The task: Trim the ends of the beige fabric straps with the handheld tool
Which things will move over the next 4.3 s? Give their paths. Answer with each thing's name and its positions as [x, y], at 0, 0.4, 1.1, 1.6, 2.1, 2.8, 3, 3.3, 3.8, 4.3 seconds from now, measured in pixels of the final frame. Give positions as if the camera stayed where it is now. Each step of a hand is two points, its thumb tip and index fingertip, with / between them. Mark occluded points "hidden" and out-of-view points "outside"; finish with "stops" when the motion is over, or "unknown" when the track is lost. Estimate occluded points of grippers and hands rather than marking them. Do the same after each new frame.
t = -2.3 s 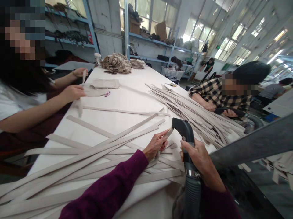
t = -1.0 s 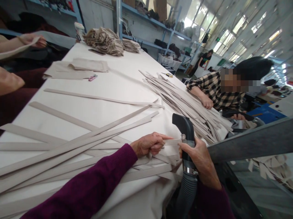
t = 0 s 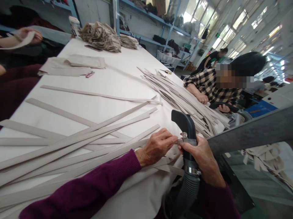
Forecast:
black handheld trimming tool with hose: [189, 135] [185, 136] [187, 134] [183, 141] [183, 136] [179, 137] [183, 143] [170, 143] [190, 144] [191, 150]
beige fabric strap: [153, 161] [154, 166] [146, 158] [141, 151] [141, 151] [140, 149] [140, 147] [140, 150] [144, 142] [145, 144]
left hand: [173, 142]/[178, 141] [175, 146]/[174, 149] [168, 144]/[169, 153] [159, 130]/[163, 126] [159, 130]/[162, 125] [157, 133]/[159, 130] [155, 134]/[158, 130] [160, 136]/[158, 139] [159, 127]/[158, 132] [156, 133]/[157, 129]
right hand: [181, 143]/[182, 141] [177, 146]/[180, 144] [180, 140]/[181, 140] [177, 151]/[178, 156] [174, 142]/[175, 142] [174, 144]/[173, 144] [174, 155]/[176, 159] [164, 149]/[165, 149] [186, 154]/[183, 149] [181, 159]/[184, 165]

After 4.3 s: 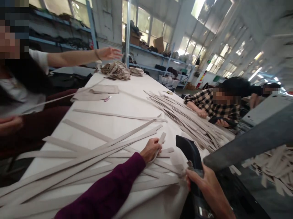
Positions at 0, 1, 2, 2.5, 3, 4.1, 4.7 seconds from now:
black handheld trimming tool with hose: [194, 161] [187, 153] [174, 147] [176, 146] [177, 152] [186, 161] [176, 157]
beige fabric strap: [153, 158] [142, 164] hidden hidden hidden hidden hidden
beige fabric strap: [89, 161] [86, 165] [98, 168] [94, 173] [96, 175] [99, 178] [98, 175]
left hand: [162, 147]/[163, 144] [148, 136]/[147, 135] [163, 142]/[166, 142] [164, 142]/[167, 140] [163, 143]/[167, 140] [161, 143]/[161, 144] [162, 141]/[161, 143]
right hand: [186, 168]/[189, 175] [180, 159]/[183, 163] [168, 151]/[169, 153] [170, 150]/[172, 155] [171, 158]/[174, 161] [178, 171]/[183, 178] [169, 163]/[172, 166]

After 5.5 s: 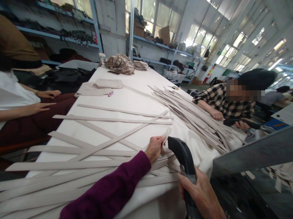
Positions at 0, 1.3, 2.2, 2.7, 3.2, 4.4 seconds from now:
black handheld trimming tool with hose: [187, 162] [197, 150] [194, 151] hidden hidden [188, 147]
beige fabric strap: [103, 175] [101, 175] [93, 179] [90, 180] [87, 181] [167, 140]
left hand: [168, 137]/[166, 142] [173, 142]/[176, 136] [169, 134]/[170, 135] unknown
right hand: [180, 172]/[183, 176] [189, 150]/[190, 154] [189, 160]/[192, 169] unknown

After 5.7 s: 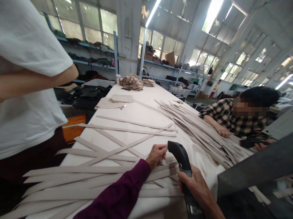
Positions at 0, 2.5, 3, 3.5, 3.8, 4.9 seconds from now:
black handheld trimming tool with hose: [184, 164] hidden hidden [203, 164] [204, 164] [189, 162]
beige fabric strap: [110, 170] hidden [130, 159] [138, 153] [138, 153] hidden
beige fabric strap: [126, 130] [126, 130] [126, 130] [131, 133] [131, 135] [122, 148]

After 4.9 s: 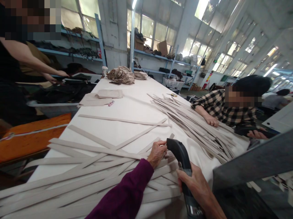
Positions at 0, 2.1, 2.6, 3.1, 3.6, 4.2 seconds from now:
black handheld trimming tool with hose: [184, 161] [197, 160] [195, 162] [186, 162] [187, 153] [189, 154]
beige fabric strap: [108, 151] hidden [117, 151] [104, 155] [112, 149] [114, 151]
left hand: [171, 145]/[173, 143] [170, 151]/[174, 147] [170, 147]/[169, 151] [168, 147]/[169, 140] [168, 151]/[172, 141] [168, 153]/[169, 137]
right hand: [177, 165]/[180, 167] [200, 182]/[198, 170] [191, 172]/[191, 170] [180, 169]/[183, 172] [181, 157]/[182, 158] [182, 159]/[185, 161]

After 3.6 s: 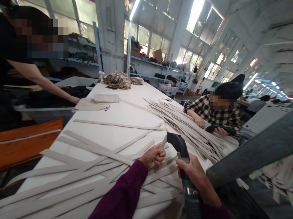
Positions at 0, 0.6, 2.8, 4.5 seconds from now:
black handheld trimming tool with hose: [182, 155] [184, 155] [190, 163] [198, 166]
beige fabric strap: [120, 125] [120, 125] [132, 151] [123, 166]
left hand: [165, 154]/[168, 144] [165, 155]/[166, 140] [160, 146]/[161, 143] [160, 156]/[162, 147]
right hand: [177, 159]/[178, 160] [177, 161]/[180, 163] [184, 175]/[187, 184] [192, 177]/[200, 191]

